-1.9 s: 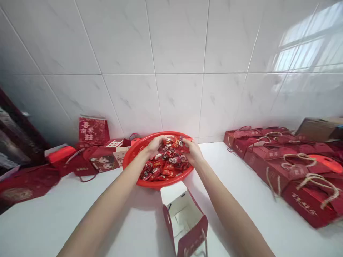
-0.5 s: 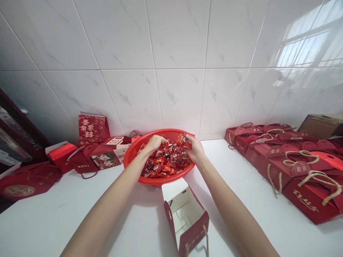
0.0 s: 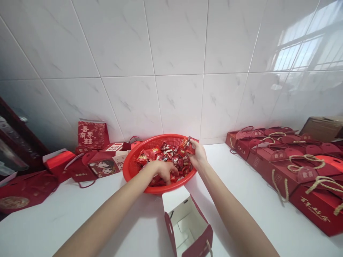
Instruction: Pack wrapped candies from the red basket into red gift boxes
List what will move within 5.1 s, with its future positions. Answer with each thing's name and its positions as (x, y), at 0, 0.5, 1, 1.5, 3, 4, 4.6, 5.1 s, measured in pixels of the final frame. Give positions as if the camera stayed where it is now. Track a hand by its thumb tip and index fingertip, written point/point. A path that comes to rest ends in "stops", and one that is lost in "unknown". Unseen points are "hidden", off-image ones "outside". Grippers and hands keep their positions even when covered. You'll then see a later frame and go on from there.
left hand: (168, 186)/(178, 179) (170, 158)/(173, 150) (171, 156)/(173, 145) (161, 187)/(165, 180) (175, 146)/(172, 145) (166, 148)/(169, 150) (160, 174)/(160, 168) (161, 150)/(161, 150)

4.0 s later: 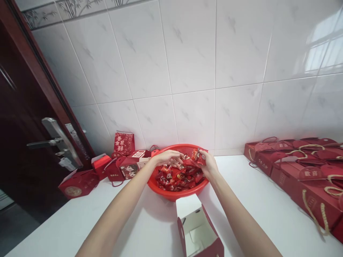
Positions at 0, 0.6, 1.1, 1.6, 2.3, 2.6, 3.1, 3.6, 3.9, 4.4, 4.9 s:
red gift box with tan rope handles: (199, 232) (199, 232) (199, 232) (199, 232) (199, 232) (199, 232) (199, 232) (199, 232) (199, 232) (199, 232) (203, 244)
handful of red wrapped candies: (200, 158) (199, 157) (199, 157) (200, 157) (200, 157) (200, 157) (199, 157) (196, 156) (195, 157) (199, 189) (189, 220)
left hand: (181, 156)/(184, 159) (175, 181)/(175, 175) (176, 158)/(176, 158) (174, 162)/(172, 165) unknown
right hand: (198, 150)/(199, 151) (198, 150)/(200, 150) (198, 150)/(200, 150) (198, 150)/(199, 150) (198, 150)/(199, 150) (197, 150)/(199, 150) (197, 150)/(198, 150) (194, 150)/(196, 151) (193, 150)/(193, 150) (198, 189)/(200, 195) (184, 215)/(190, 218)

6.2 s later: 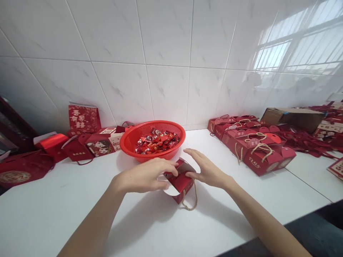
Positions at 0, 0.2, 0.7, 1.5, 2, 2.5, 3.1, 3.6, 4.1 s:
red gift box with tan rope handles: (180, 183) (178, 182) (177, 183) (184, 182) (186, 182) (200, 171) (196, 175) (195, 172) (188, 178)
left hand: (173, 185)/(175, 186) (175, 192)/(181, 187) (179, 175)/(181, 174) (181, 169)/(178, 176) (181, 169)/(182, 169) (189, 167)/(191, 160) (180, 162)/(182, 155) (176, 149)/(179, 142) (188, 163)/(192, 138)
right hand: (186, 173)/(181, 152) (187, 171)/(186, 161) (185, 176)/(182, 174) (185, 175)/(181, 172) (188, 171)/(191, 177) (204, 165)/(203, 167) (210, 163)/(204, 160) (210, 156)/(213, 159) (184, 166)/(190, 152)

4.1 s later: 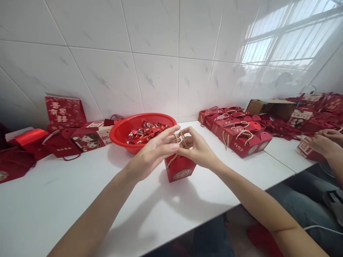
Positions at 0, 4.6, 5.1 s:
red gift box with red cord handles: (12, 166) (131, 143) (156, 155)
left hand: (178, 143)/(182, 124) (127, 124)/(127, 129) (149, 139)/(151, 137)

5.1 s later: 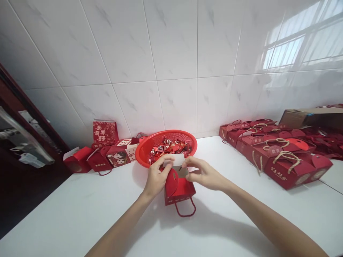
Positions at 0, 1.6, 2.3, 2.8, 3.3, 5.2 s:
red gift box with red cord handles: (178, 183) (178, 204) (182, 199) (179, 190) (179, 185) (179, 185)
left hand: (171, 162)/(173, 158) (162, 216)/(167, 188) unknown
right hand: (187, 179)/(184, 172) (195, 184)/(180, 194) (201, 213)/(188, 205) (189, 210)/(178, 188) (192, 137)/(188, 140) (182, 131)/(183, 132)

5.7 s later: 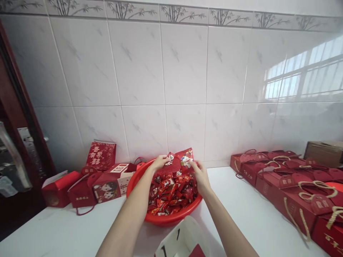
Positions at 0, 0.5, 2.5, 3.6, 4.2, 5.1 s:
handful of red wrapped candies: (185, 158) (189, 166) (194, 167) (191, 162) stops
left hand: (175, 158)/(170, 161) (187, 167)/(184, 172) (186, 166)/(178, 170) (186, 162)/(187, 155) (188, 159)/(187, 154) (190, 160)/(189, 157)
right hand: (189, 159)/(188, 164) (186, 162)/(186, 164) (194, 160)/(195, 161) (192, 158)/(194, 158) stops

